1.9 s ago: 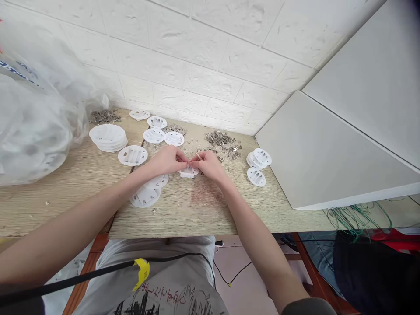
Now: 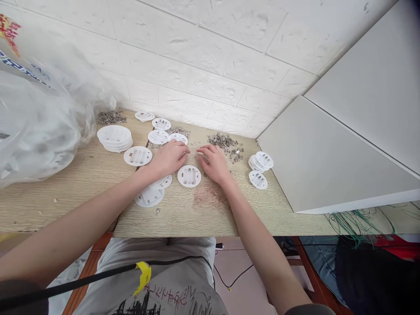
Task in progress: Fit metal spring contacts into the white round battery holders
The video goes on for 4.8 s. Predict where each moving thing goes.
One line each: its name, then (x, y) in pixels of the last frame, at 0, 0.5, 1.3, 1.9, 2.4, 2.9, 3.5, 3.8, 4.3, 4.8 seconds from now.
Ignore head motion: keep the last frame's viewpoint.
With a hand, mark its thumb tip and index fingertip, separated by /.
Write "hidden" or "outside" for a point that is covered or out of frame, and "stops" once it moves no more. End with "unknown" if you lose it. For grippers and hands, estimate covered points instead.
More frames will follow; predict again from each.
thin wooden stick: (200, 154) (199, 156) (197, 157) (197, 157) (197, 157) (197, 158) (196, 157) (196, 157) (197, 154) (196, 144)
left hand: (185, 154)/(190, 154) (183, 157)/(189, 157) (180, 156)/(180, 161) (180, 155)/(180, 159) (180, 155)/(180, 159) (179, 156)/(177, 156) (181, 156)/(180, 159) (180, 155)/(179, 159) (183, 148)/(186, 149) (176, 150)/(181, 148)
right hand: (200, 156)/(196, 152) (200, 157)/(195, 156) (196, 157)/(193, 158) (196, 157)/(193, 158) (196, 157)/(192, 158) (196, 158)/(192, 158) (196, 158)/(192, 158) (196, 158)/(192, 159) (200, 155)/(194, 154) (188, 134)/(184, 130)

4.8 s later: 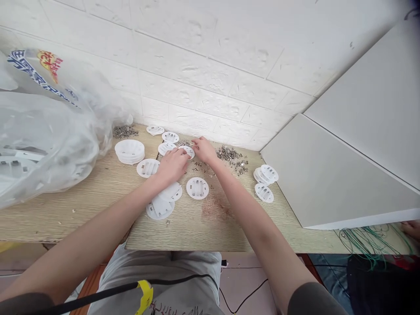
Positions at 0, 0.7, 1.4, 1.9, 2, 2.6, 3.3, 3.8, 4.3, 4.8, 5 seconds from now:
white round battery holder: (198, 188) (198, 188) (198, 188) (198, 188) (198, 188) (198, 188) (198, 188) (198, 188) (198, 187) (199, 165) (199, 160)
thin wooden stick: (202, 157) (201, 145) (204, 153) (212, 155) (212, 157) (209, 158) (212, 157) (211, 158) (224, 153) (217, 156) (217, 156)
small metal spring contact: hidden hidden (198, 154) (201, 161) (201, 162) (199, 160) (200, 160) (200, 160) (213, 154) (204, 159) (204, 159)
left hand: (184, 162)/(189, 160) (187, 163)/(190, 161) (189, 164)/(192, 162) (201, 166)/(198, 165) (201, 165)/(197, 166) (199, 161)/(197, 163) (199, 161)/(196, 159) (201, 163)/(198, 162) (196, 201)/(211, 179) (206, 177)/(200, 139) (207, 172)/(198, 138)
right hand: (195, 146)/(191, 143) (200, 147)/(197, 150) (200, 155)/(198, 154) (202, 160)/(201, 158) (201, 160)/(200, 158) (200, 158)/(197, 160) (201, 157)/(202, 163) (201, 159)/(203, 163) (212, 152)/(214, 155) (205, 157)/(207, 161) (204, 158)/(205, 162)

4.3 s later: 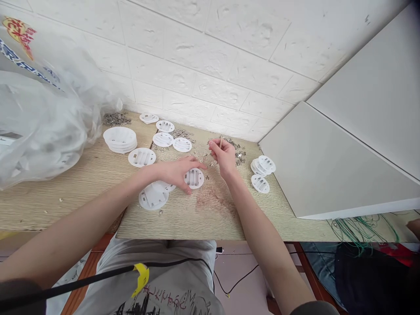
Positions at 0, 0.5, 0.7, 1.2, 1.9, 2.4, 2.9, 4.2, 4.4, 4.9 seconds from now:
white round battery holder: (194, 178) (195, 155) (194, 149) (195, 146) (199, 151) (198, 154) (198, 157) (190, 151) stops
thin wooden stick: (220, 143) (213, 146) (213, 146) (212, 147) (214, 146) (212, 148) (210, 150) (216, 154) (210, 147) (202, 152)
small metal spring contact: (209, 144) (200, 148) (199, 148) (199, 148) (202, 147) hidden hidden hidden hidden hidden
left hand: (191, 191)/(207, 170) (201, 167)/(196, 127) (202, 162)/(194, 126) (202, 141)/(198, 138) (204, 147)/(202, 144) (206, 154)/(203, 147) (208, 156)/(203, 150) (196, 137)/(193, 152) (194, 134)/(192, 150) (193, 132)/(192, 149)
right hand: (208, 142)/(210, 145) (200, 146)/(202, 151) (199, 147)/(201, 151) (199, 150)/(201, 153) (204, 147)/(207, 152) (201, 149)/(204, 156) (199, 153)/(200, 157) (215, 154)/(216, 158) (209, 149)/(206, 150) (202, 151)/(197, 153)

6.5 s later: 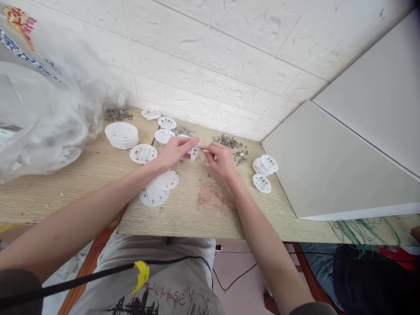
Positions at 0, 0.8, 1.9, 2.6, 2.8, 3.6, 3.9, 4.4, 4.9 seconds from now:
thin wooden stick: (205, 151) (204, 151) (204, 149) (203, 151) (204, 151) (207, 149) (207, 150) (201, 154) (196, 159)
right hand: (205, 150)/(199, 151) (204, 150)/(199, 152) (203, 149)/(200, 152) (205, 150)/(200, 152) (206, 150)/(201, 154) (207, 150)/(207, 157) (207, 151)/(205, 157) (204, 155)/(200, 158) (203, 159)/(198, 163)

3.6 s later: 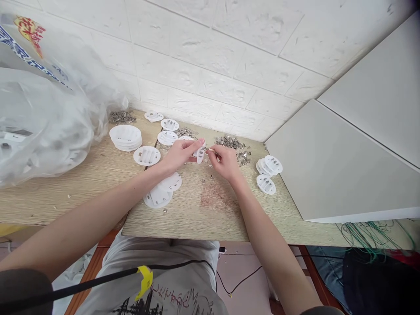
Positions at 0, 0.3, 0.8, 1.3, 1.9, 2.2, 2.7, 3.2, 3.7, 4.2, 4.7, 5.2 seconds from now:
thin wooden stick: (210, 151) (210, 151) (204, 156) (199, 160) (200, 159) (203, 155) (203, 155) (204, 155) (203, 155) (200, 158) (199, 158) (202, 156)
left hand: (207, 137)/(204, 153) (203, 135)/(203, 151) (203, 137)/(199, 156) (204, 141)/(198, 157) (203, 142)/(198, 158) (200, 139)/(200, 152) (201, 139)/(201, 151) (198, 138)/(200, 150) (197, 137)/(200, 150) (202, 142)/(199, 155) stops
right hand: (210, 151)/(210, 159) (210, 152)/(208, 158) (207, 156)/(203, 159) (206, 160)/(201, 164) (204, 159)/(200, 163) stops

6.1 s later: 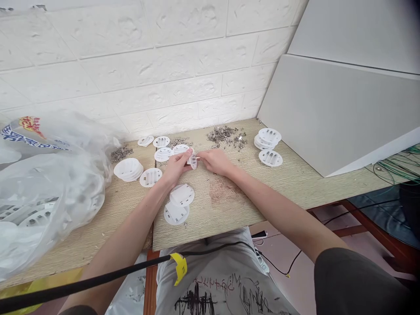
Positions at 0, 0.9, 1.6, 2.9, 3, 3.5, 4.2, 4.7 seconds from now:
left hand: (194, 148)/(196, 160) (191, 147)/(194, 157) (197, 154)/(198, 153) (197, 156)/(197, 153) (197, 157)/(196, 152) (202, 160)/(194, 146) (188, 155)/(190, 155) (187, 156)/(188, 157)
right hand: (201, 158)/(200, 161) (203, 155)/(203, 159) (204, 155)/(199, 154) (205, 155)/(198, 155) (207, 153)/(199, 154) (196, 150)/(190, 144) (194, 159)/(186, 157) (193, 158)/(187, 157)

